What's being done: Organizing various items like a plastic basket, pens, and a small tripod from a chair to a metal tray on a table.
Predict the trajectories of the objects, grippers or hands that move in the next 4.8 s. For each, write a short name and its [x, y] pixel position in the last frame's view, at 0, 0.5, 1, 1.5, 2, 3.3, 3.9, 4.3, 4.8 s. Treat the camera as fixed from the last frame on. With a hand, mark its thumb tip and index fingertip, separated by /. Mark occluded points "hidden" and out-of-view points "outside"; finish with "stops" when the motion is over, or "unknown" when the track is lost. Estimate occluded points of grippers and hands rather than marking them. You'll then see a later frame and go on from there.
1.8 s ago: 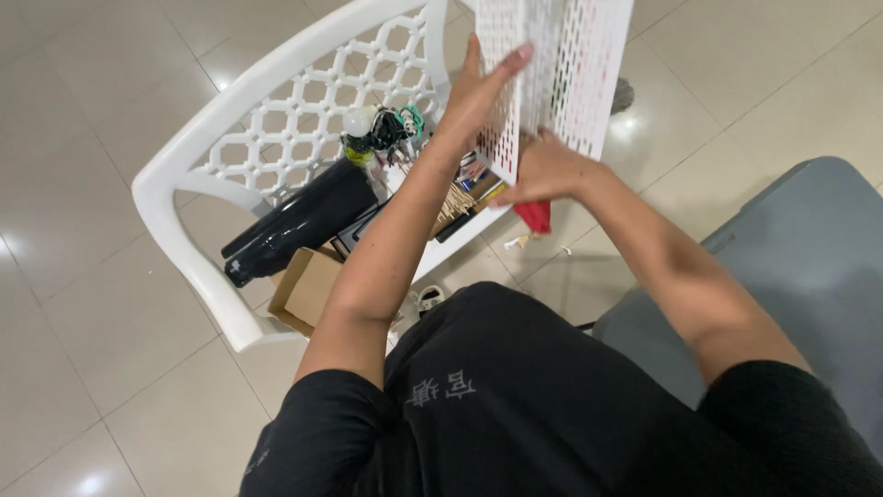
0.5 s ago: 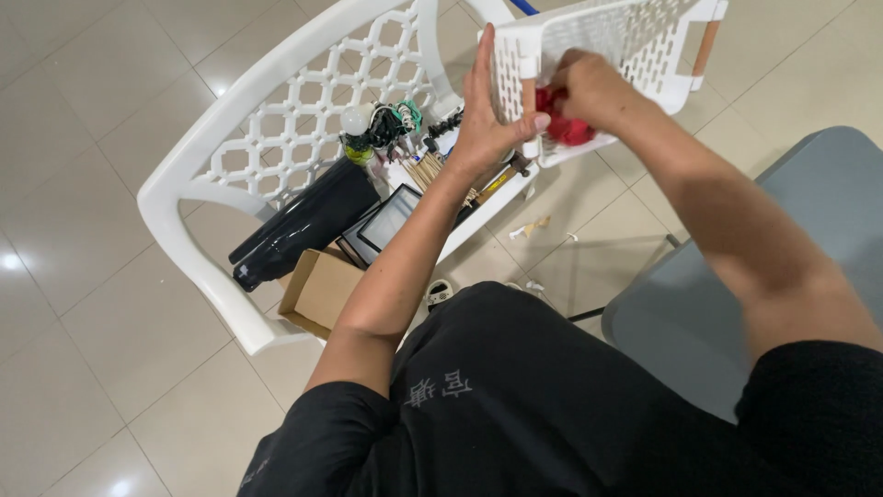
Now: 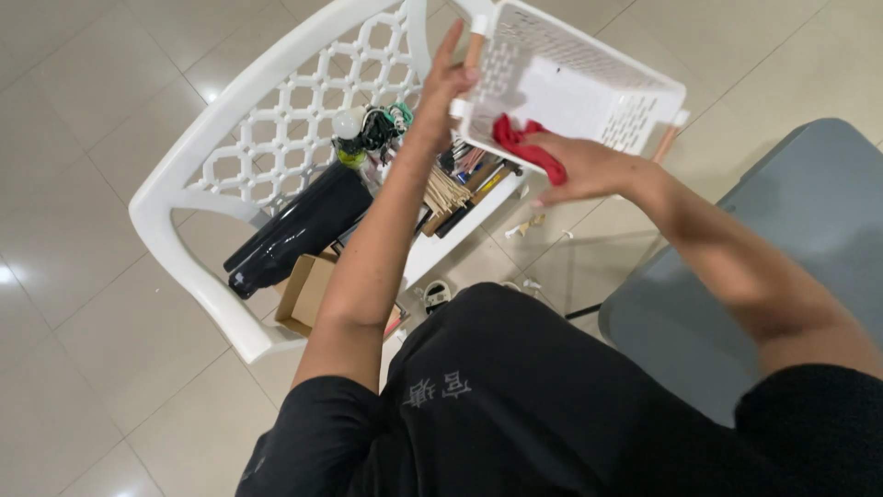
white plastic basket with wooden handles: [568, 97] [544, 82] [580, 96] [586, 109] [610, 108] [563, 96] [567, 89] [563, 85] [529, 100]
red cloth: [528, 146] [532, 148] [602, 41] [628, 51] hidden [513, 166] [704, 67] [676, 121] [644, 114]
left hand: [477, 83]/[449, 29] [539, 118]/[478, 94] [556, 128]/[514, 59] [556, 134]/[537, 62] [572, 133]/[550, 43] [513, 84]/[511, 81] [450, 106]/[475, 123] [445, 102]/[462, 122] [452, 97]/[467, 93]
right hand: [539, 202]/[521, 146] [525, 159]/[529, 147] [558, 98]/[560, 66] [559, 80]/[567, 54] [523, 160]/[520, 127] [515, 212]/[537, 200] [646, 76]/[658, 36] [666, 95]/[632, 83] [637, 116]/[631, 113]

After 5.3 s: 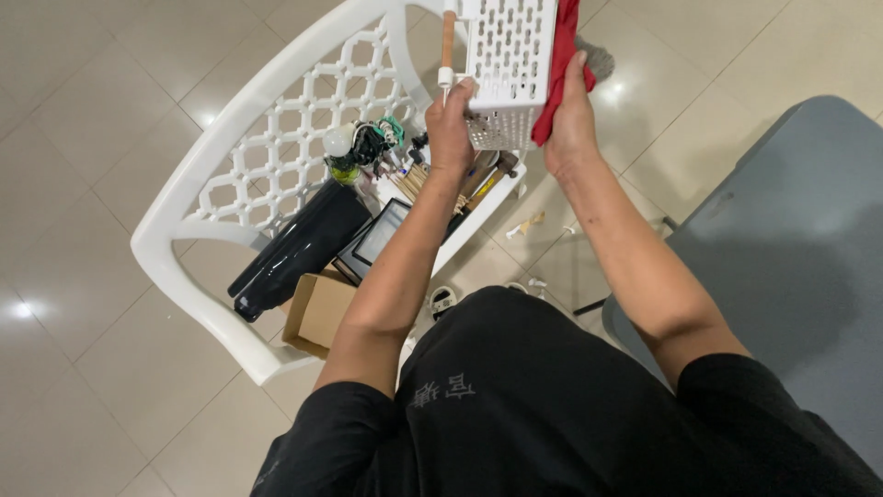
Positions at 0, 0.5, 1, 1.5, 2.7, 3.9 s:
white plastic basket with wooden handles: [504, 66] [525, 59] [527, 61] [509, 62] [359, 70] [353, 105]
red cloth: [563, 69] [567, 129] [607, 118] [575, 128] [490, 145] [466, 117]
left hand: [464, 84]/[479, 89] [515, 95]/[518, 102] [559, 107]/[538, 124] [541, 110]/[526, 115] [390, 125]/[392, 112] [374, 133]/[363, 115]
right hand: [586, 54]/[543, 50] [583, 64]/[551, 57] [622, 79]/[580, 66] [591, 90]/[552, 80] [469, 97]/[466, 114] [397, 128]/[400, 116]

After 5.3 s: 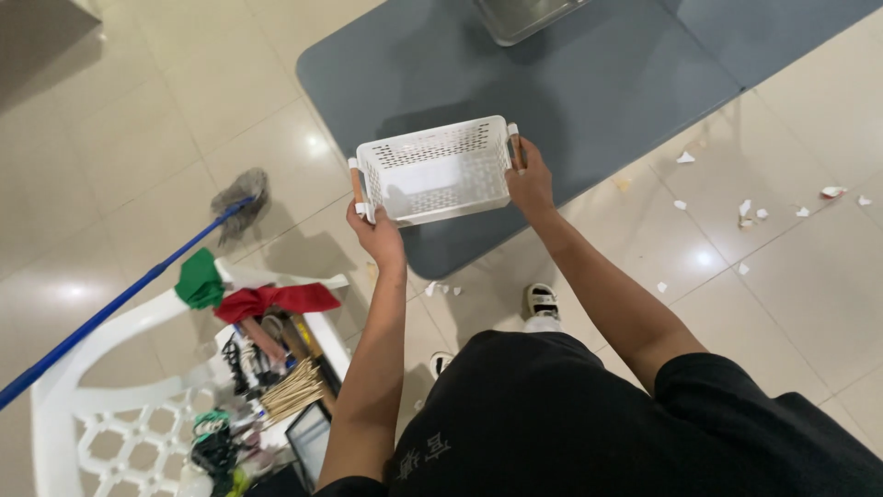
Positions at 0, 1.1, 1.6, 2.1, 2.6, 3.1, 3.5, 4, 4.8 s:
white plastic basket with wooden handles: [435, 171] [613, 54] outside outside outside outside outside outside outside
left hand: [378, 208]/[358, 198] [549, 83]/[525, 72] [606, 7]/[584, 0] outside outside outside outside outside outside
right hand: [509, 167]/[520, 135] [696, 49]/[707, 18] outside outside outside outside outside outside outside

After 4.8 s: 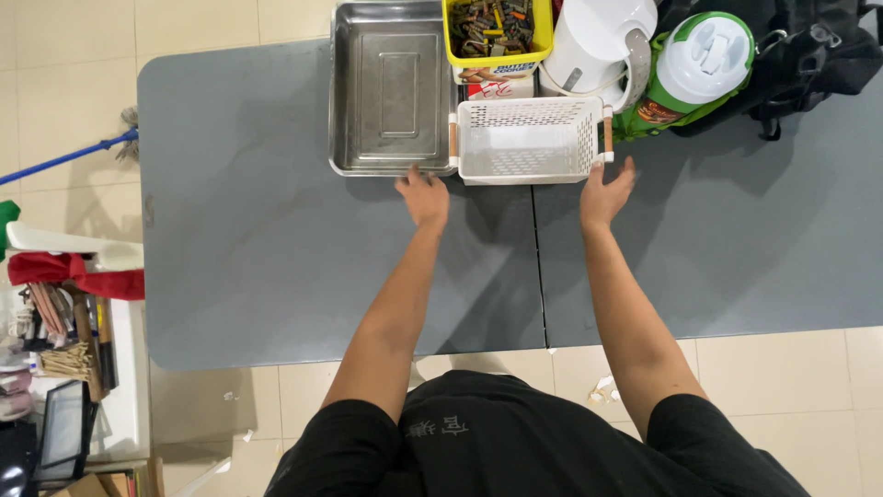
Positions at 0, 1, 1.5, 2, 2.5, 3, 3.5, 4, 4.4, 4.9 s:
left hand: [431, 174]/[413, 164] [446, 207]/[443, 173] [443, 189]/[433, 166] [463, 178]/[442, 142] [295, 237]/[254, 211] [151, 372]/[100, 368] [103, 415]/[52, 419] [49, 439]/[4, 449] [17, 460]/outside outside
right hand: [596, 163]/[629, 155] [491, 181]/[497, 177] [495, 177]/[504, 156] [463, 183]/[466, 135] [299, 241]/[282, 196] [154, 373]/[119, 342] [106, 417]/[55, 398] [60, 437]/[9, 420] [28, 458]/outside outside

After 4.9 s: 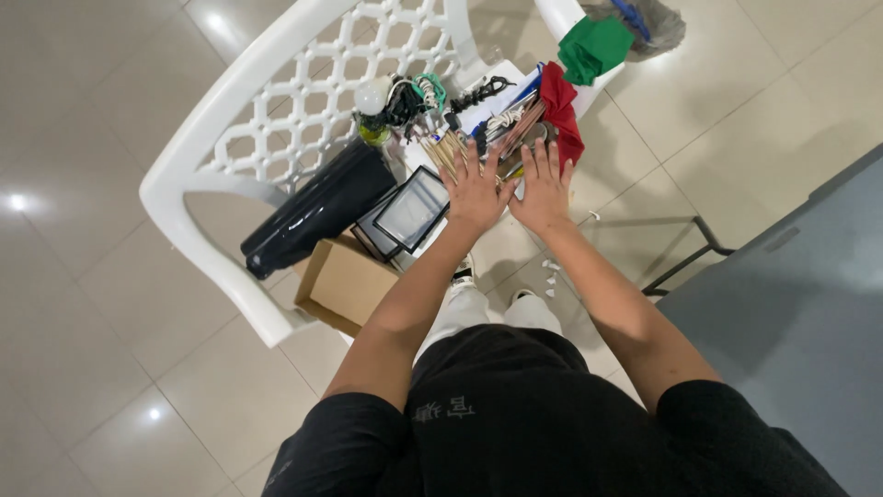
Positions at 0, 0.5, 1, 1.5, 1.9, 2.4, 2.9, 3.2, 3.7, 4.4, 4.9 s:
small black tripod and cables bundle: [479, 95] [479, 95] [479, 95] [479, 95] [479, 95] [463, 95] [462, 94] [467, 91] [446, 86] [546, 133] [728, 183]
left hand: [515, 182]/[493, 144] [469, 175]/[452, 150] [451, 138]/[453, 121] [441, 86]/[431, 77] [450, 90]/[447, 73] [456, 93]/[446, 72] [452, 89]/[445, 75] [454, 76]/[445, 64] [443, 69]/[442, 62] [537, 115]/[538, 106] [756, 169]/[775, 195]
right hand: [514, 190]/[527, 146] [474, 182]/[482, 144] [469, 132]/[473, 104] [453, 78]/[454, 57] [462, 75]/[461, 56] [460, 67]/[467, 48] [464, 60]/[469, 53] [487, 53]/[489, 55] [453, 59]/[439, 69] [559, 126]/[547, 123] [786, 221]/[777, 199]

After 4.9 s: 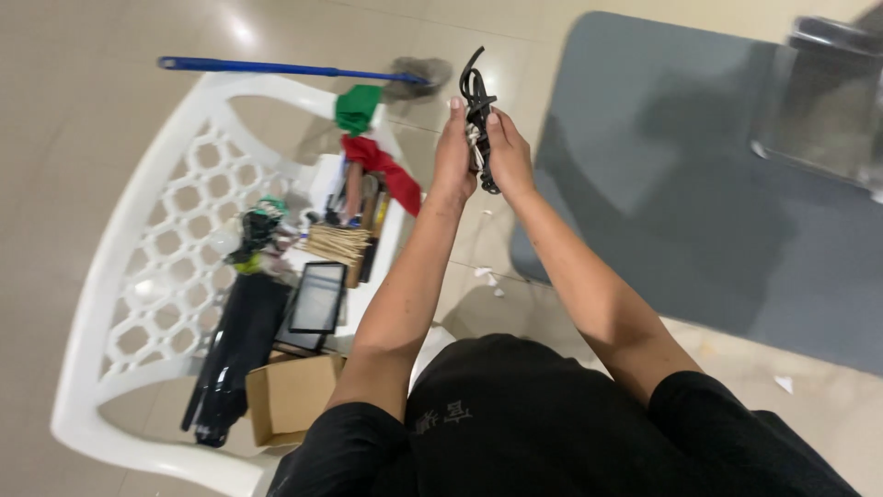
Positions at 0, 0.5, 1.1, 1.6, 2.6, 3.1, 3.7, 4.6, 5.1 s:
small black tripod and cables bundle: [479, 124] [634, 100] [693, 69] [735, 66] [786, 5] [793, 4] [795, 2] [771, 13] [771, 13]
left hand: [452, 101]/[482, 107] [634, 62]/[656, 89] [704, 33]/[710, 40] [759, 24]/[763, 30] outside outside outside [751, 29]/[745, 10] [765, 38]/[765, 8]
right hand: [494, 114]/[488, 109] [662, 95]/[661, 87] [740, 42]/[729, 49] [788, 26]/[770, 42] outside outside [793, 10]/outside [789, 55]/[804, 44] [773, 47]/[793, 19]

